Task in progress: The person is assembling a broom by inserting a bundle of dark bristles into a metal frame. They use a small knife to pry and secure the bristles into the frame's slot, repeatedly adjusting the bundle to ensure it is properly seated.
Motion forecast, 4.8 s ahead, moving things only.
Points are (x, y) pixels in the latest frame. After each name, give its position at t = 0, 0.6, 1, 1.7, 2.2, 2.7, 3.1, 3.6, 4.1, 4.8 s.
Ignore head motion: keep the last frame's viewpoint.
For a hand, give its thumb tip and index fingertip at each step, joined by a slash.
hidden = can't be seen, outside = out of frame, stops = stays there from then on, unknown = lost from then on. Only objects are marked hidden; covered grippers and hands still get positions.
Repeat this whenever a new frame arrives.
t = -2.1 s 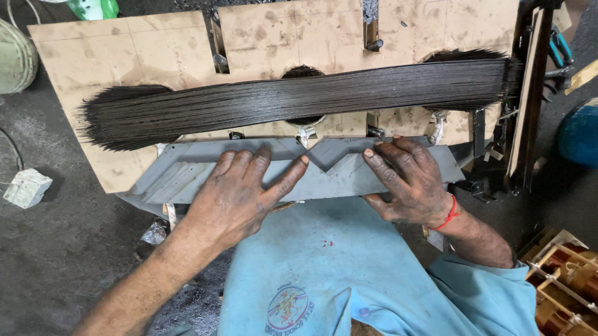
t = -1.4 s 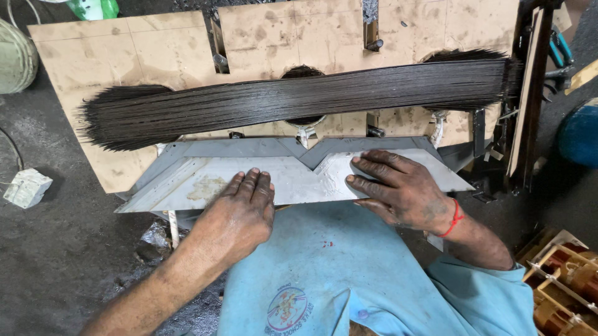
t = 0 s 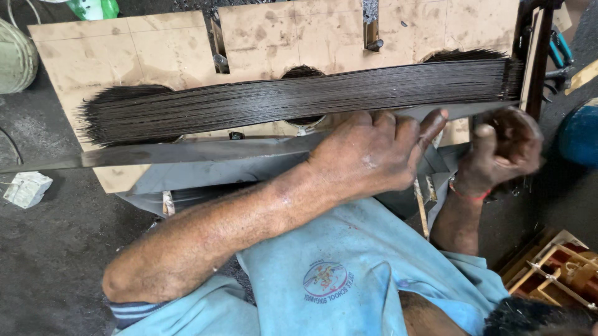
notched grey steel sheet: (276, 146) (288, 134) (295, 132) (308, 124) (340, 116) (341, 116) (341, 118) (355, 112) (341, 116) (326, 120)
left hand: (397, 145)/(437, 118) (381, 138)/(423, 101) (391, 129)/(432, 92) (409, 137)/(452, 107) (444, 124)/(471, 94) (433, 122)/(481, 94) (442, 127)/(486, 101) (492, 138)/(496, 112) (472, 128)/(471, 109) (463, 120)/(489, 92)
right hand: (491, 124)/(512, 115) (497, 99)/(510, 103) (494, 98)/(505, 105) (473, 133)/(482, 134) (481, 109)/(483, 110) (483, 110)/(495, 118) (484, 105)/(496, 114) (506, 116)/(514, 123) (494, 102)/(499, 109) (487, 102)/(505, 108)

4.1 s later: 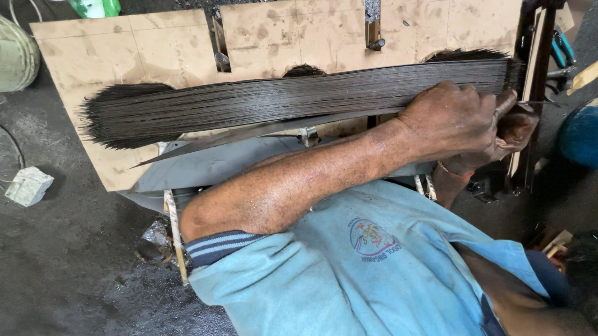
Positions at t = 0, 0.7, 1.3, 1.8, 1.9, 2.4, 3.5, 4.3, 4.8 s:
notched grey steel sheet: (346, 116) (331, 119) (322, 114) (313, 118) (310, 118) stops
small knife with dark handle: hidden hidden hidden hidden hidden (475, 129) (416, 166) (391, 120) (370, 127)
left hand: (476, 127)/(475, 108) (467, 119)/(492, 92) (284, 126)/(291, 101) (280, 127)/(278, 117) (274, 128)/(271, 119) (271, 125)/(274, 112) (268, 128)/(274, 112) (269, 134)/(273, 111) (271, 126)/(273, 114)
right hand: (497, 101)/(502, 108) (492, 101)/(509, 107) (469, 103)/(478, 106) (454, 105)/(469, 108) (454, 103)/(463, 108) (506, 109)/(543, 85) (437, 185)/(421, 159) (406, 126)/(399, 120) (396, 147)/(376, 132)

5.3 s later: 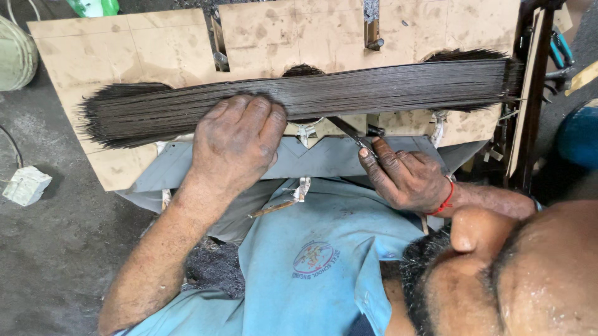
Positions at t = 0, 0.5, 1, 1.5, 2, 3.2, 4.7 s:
small knife with dark handle: (357, 138) (356, 137) (431, 144) (443, 157) (407, 141) (321, 157) (292, 176)
left hand: (270, 131)/(275, 111) (274, 126)/(278, 100) (273, 116)/(278, 98) (266, 127)/(278, 105) (214, 125)/(213, 126) (196, 128)/(195, 128) (127, 135)/(130, 137)
right hand: (379, 163)/(365, 147) (384, 166)/(364, 147) (449, 158)/(460, 143) (462, 108)/(467, 104) (443, 107)/(447, 103) (345, 110)/(354, 103) (347, 104)/(345, 112)

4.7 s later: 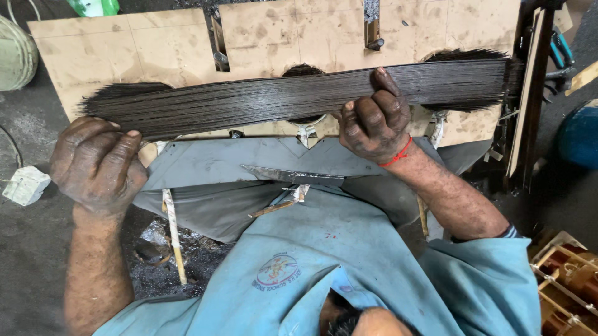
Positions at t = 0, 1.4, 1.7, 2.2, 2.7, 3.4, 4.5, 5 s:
left hand: (132, 134)/(134, 135) (114, 170)/(75, 147) (143, 181)/(100, 145) (145, 181)/(102, 144) (135, 174)/(99, 146) (115, 156)/(96, 152) (117, 161)/(101, 162) (112, 153)/(96, 155)
right hand: (350, 104)/(349, 111) (198, 155)/(191, 146) (202, 156)/(193, 146) (199, 153)/(191, 145) (200, 154)/(194, 145) (198, 147)/(189, 140) (193, 153)/(192, 145) (203, 149)/(195, 143)

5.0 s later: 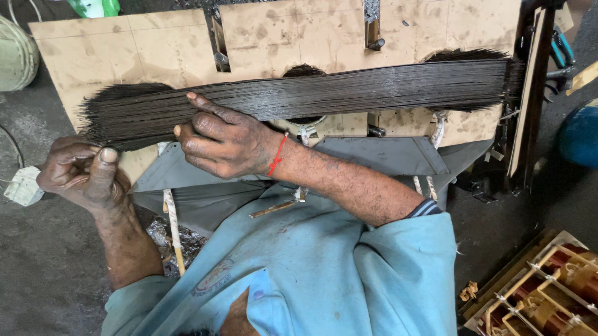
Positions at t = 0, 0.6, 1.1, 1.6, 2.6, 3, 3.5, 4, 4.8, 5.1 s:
notched grey steel sheet: (341, 149) (341, 149) (341, 149) (341, 149) (341, 149) (341, 149) (317, 162) (312, 169) (279, 146) (282, 136)
small knife with dark handle: hidden (293, 175) (293, 175) (293, 175) (403, 198) (481, 110) stops
left hand: (112, 152)/(95, 154) (107, 143)/(76, 133) (152, 148)/(140, 146) (158, 138)/(140, 136) (275, 193)/(288, 161) (280, 198)/(306, 157) (285, 176)/(304, 149) (290, 180)/(303, 154) (100, 194)/(84, 185) (99, 186)/(82, 188)
right hand: (203, 148)/(195, 142) (380, 101)/(383, 47) (376, 108)/(386, 51) (368, 108)/(371, 53) (418, 191)/(423, 191) (493, 107)/(495, 104) (358, 194)/(363, 159) (338, 179)/(329, 160) (357, 151)/(342, 137) (335, 144)/(326, 125)

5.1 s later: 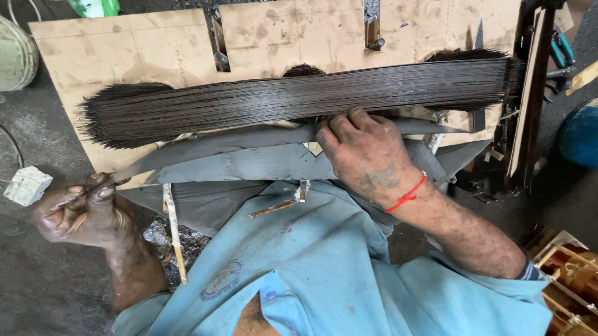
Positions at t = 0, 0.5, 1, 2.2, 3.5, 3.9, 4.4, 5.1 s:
notched grey steel sheet: (280, 136) (285, 139) (257, 133) (269, 124) (288, 117) hidden hidden hidden
left hand: (98, 187)/(81, 189) (100, 183)/(61, 170) (117, 159)/(77, 155) (57, 156)/(69, 146) (104, 143)/(73, 145) (109, 144)/(78, 144) (168, 144)/(153, 140) (185, 134)/(160, 134)
right hand: (334, 144)/(325, 126) (210, 161)/(197, 136) (167, 157)/(156, 133) (367, 104)/(357, 111) (336, 104)/(328, 101) (355, 102)/(322, 94) (369, 102)/(363, 107) (387, 103)/(372, 105)

